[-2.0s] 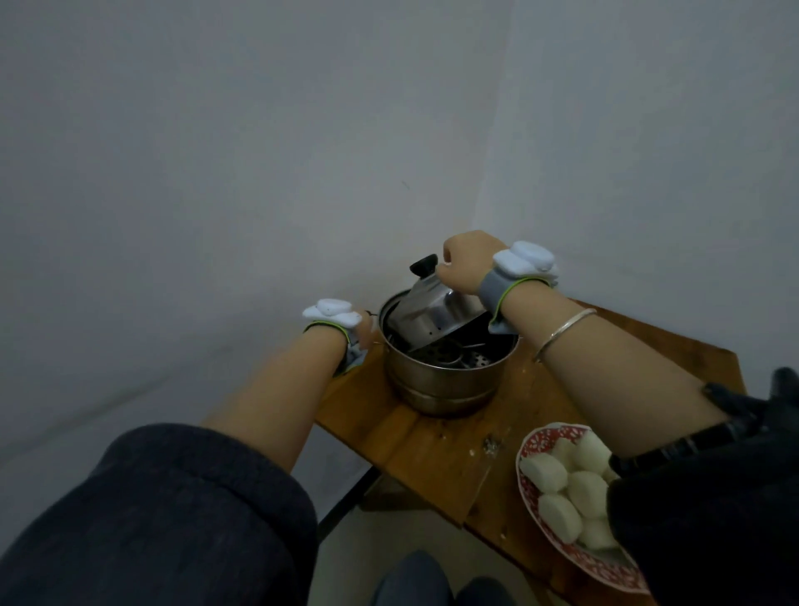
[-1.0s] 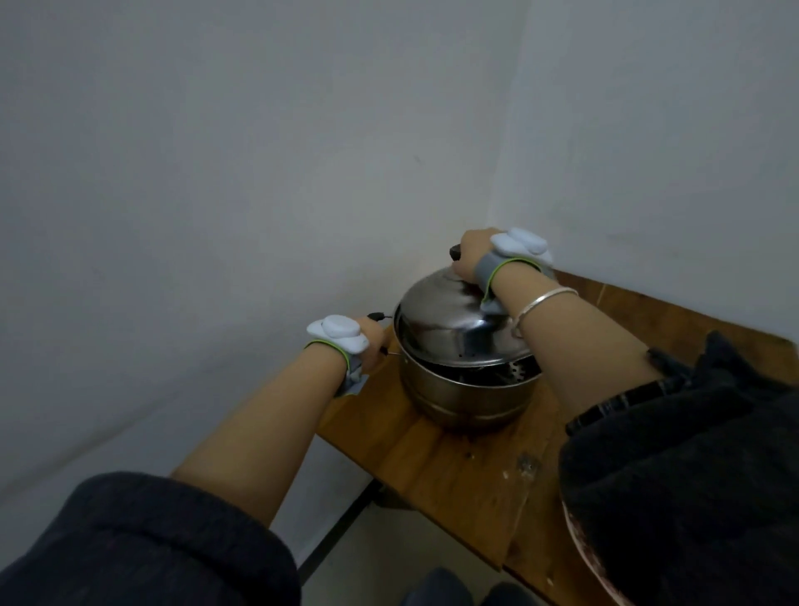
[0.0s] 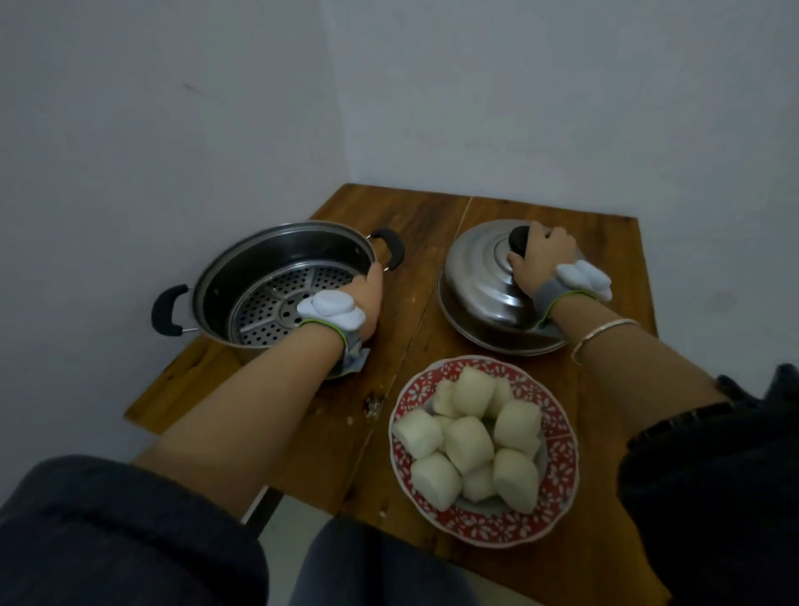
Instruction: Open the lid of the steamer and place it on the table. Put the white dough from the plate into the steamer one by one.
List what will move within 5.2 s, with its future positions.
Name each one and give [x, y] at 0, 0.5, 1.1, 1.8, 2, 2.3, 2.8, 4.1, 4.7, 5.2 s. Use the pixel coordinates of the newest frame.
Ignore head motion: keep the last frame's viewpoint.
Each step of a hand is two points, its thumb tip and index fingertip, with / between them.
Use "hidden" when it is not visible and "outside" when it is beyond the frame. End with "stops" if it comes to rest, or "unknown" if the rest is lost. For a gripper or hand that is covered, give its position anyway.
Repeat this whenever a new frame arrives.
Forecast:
domed steel lid with black knob: [506, 285] [487, 298] [495, 289] stops
white dough piece: [418, 432] [418, 432] [424, 428] [347, 350] [265, 305] [244, 311] [265, 328] [272, 334] [266, 334] [261, 334]
white dough piece: [473, 390] [473, 390] [474, 395] [451, 342] [351, 279] [301, 308] [310, 323] [301, 330] hidden hidden
left hand: [361, 304]/[361, 277] [372, 301]/[369, 255] [427, 444]/[430, 401] [357, 368]/[356, 313] [292, 326]/[271, 275] [256, 326]/[251, 318] [266, 335]/[268, 327] [262, 331]/[282, 316] [372, 347]/[386, 319] [455, 498]/[439, 431]
right hand: [512, 251]/[538, 232] [489, 265]/[513, 247] [471, 409]/[443, 377] [450, 355]/[438, 328] [349, 290]/[342, 260] [299, 320]/[293, 298] [308, 332]/[301, 309] [301, 332]/[296, 322] [437, 342]/[434, 329] [496, 443]/[492, 388]

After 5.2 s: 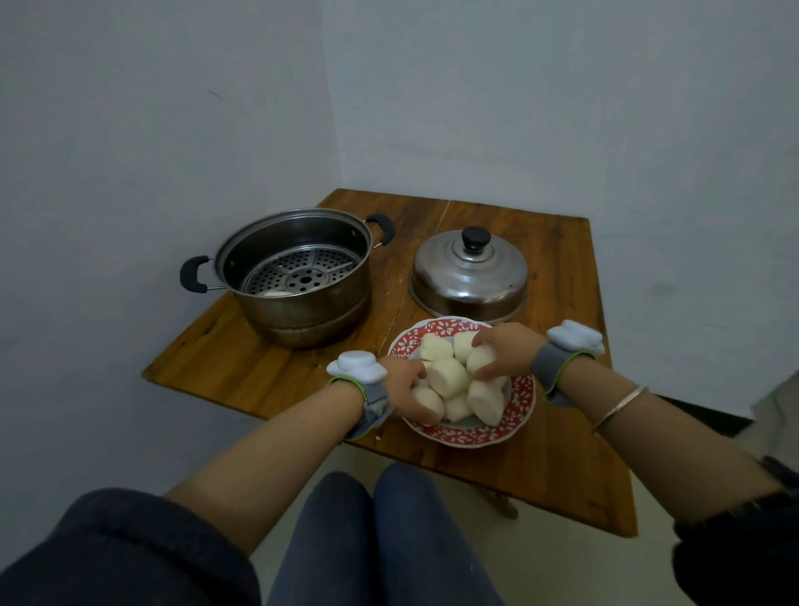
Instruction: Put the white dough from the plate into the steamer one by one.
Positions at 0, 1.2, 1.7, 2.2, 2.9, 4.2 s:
white dough piece: [427, 404] [255, 267] [258, 280] [262, 292] hidden [258, 292]
white dough piece: [482, 361] [333, 260] [338, 283] [337, 285] [342, 278] [342, 278]
white dough piece: [448, 376] [448, 376] [448, 376] [448, 376] [448, 376] [404, 350]
white dough piece: [486, 401] [486, 401] [486, 401] [486, 401] [486, 401] [469, 361]
left hand: [438, 414]/[424, 372] [257, 284]/[262, 254] unknown
right hand: [470, 374]/[467, 337] [333, 268]/[319, 238] [345, 269]/[323, 280] [337, 281]/[324, 281] [368, 244]/[367, 237] [457, 371]/[448, 340]

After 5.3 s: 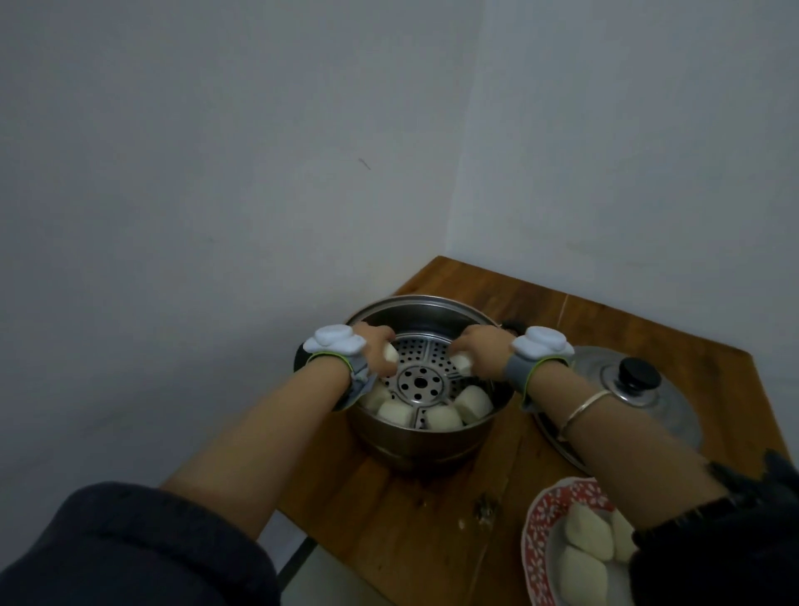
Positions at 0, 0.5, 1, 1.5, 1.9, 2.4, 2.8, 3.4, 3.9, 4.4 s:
white dough piece: [390, 354] [387, 370] [386, 388] [384, 411] stops
white dough piece: [462, 362] [462, 377] [465, 377] [488, 407] stops
white dough piece: [582, 577] [582, 577] [582, 577] [582, 577] [582, 577] [582, 577] [596, 584] [594, 584] [441, 417] [408, 364]
white dough piece: hidden hidden hidden [662, 605] [662, 605] [662, 605] [659, 602] [665, 582] [522, 401] [450, 365]
left hand: [394, 364]/[389, 335] [385, 353]/[381, 362] [387, 354]/[376, 347] [453, 421]/[430, 413] [462, 436]/[434, 437] [521, 482]/[480, 450] [608, 604]/[618, 539] outside/[601, 542] [454, 446]/[449, 386] [413, 371]/[395, 353]
right hand: [468, 365]/[442, 344] [476, 377]/[445, 362] [472, 370]/[455, 364] [501, 382]/[517, 416] [508, 437]/[498, 413] [585, 487]/[551, 443] outside/[626, 561] outside/[640, 551] [504, 428]/[492, 374] [437, 375]/[445, 338]

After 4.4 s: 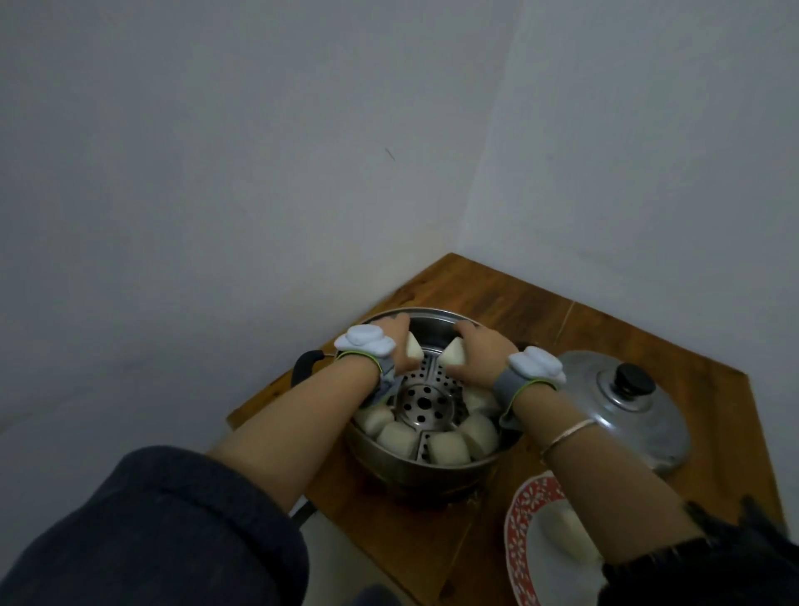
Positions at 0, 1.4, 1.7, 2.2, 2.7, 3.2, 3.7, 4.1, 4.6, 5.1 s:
white dough piece: [413, 349] hidden [397, 360] stops
white dough piece: [453, 354] [447, 367] [468, 369] stops
white dough piece: [572, 535] [572, 535] [572, 535] [572, 535] [568, 544] [564, 553] [553, 571] [419, 404] [415, 392] [417, 404]
white dough piece: outside outside outside outside outside outside [639, 573] [524, 410] [443, 395] [442, 410]
left hand: [418, 355]/[401, 338] [411, 338]/[400, 327] [410, 336]/[401, 315] [574, 448]/[561, 423] unknown
right hand: [441, 361]/[451, 327] [447, 352]/[462, 347] [462, 349]/[463, 339] [617, 469]/[604, 451] outside/[603, 596] outside/[602, 600] outside/[617, 521] [508, 439]/[507, 373] [437, 424]/[432, 371] [437, 425]/[435, 382]

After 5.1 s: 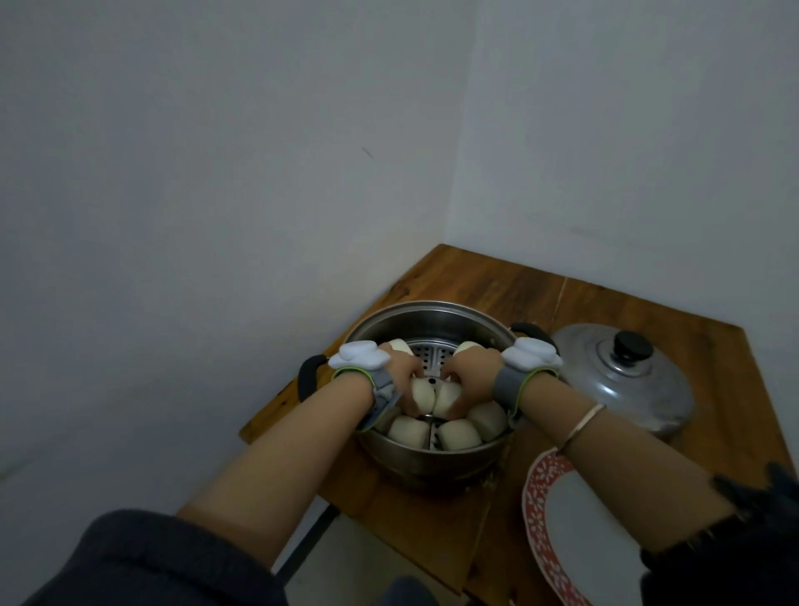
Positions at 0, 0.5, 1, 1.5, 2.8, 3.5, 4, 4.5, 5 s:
white dough piece: [642, 506] [642, 506] [643, 506] [629, 505] [425, 364] [427, 368] [443, 370] [461, 373] [461, 373]
left hand: [414, 407]/[418, 375] [468, 392]/[461, 365] [521, 421]/[527, 367] [516, 427]/[524, 368] [350, 368]/[335, 355] [352, 372]/[337, 358] [470, 358]/[449, 359] [513, 403]/[512, 382] [506, 395]/[499, 376]
right hand: [444, 413]/[437, 372] [504, 384]/[499, 359] [637, 519]/[620, 460] [632, 530]/[614, 469] [408, 368]/[435, 362] [418, 360]/[442, 362] [531, 353]/[545, 347] [633, 372]/[650, 350] [634, 344]/[637, 323]

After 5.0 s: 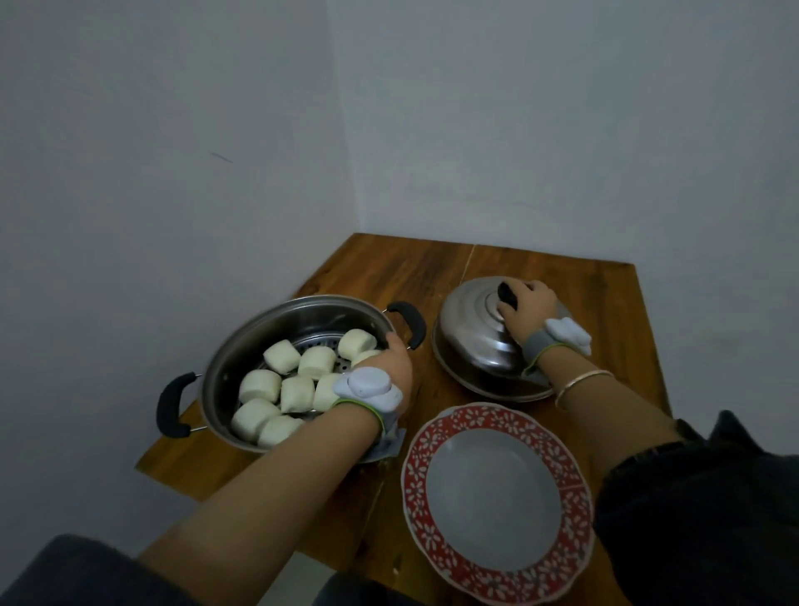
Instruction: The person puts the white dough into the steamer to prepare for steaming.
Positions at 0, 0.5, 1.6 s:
domed steel lid with black knob: [497, 335] [457, 265] [289, 352]
left hand: [381, 375]/[380, 357] [320, 357]/[307, 357] [197, 414]/[190, 372]
right hand: [502, 302]/[507, 280] [488, 224]/[507, 189] [259, 312]/[265, 273]

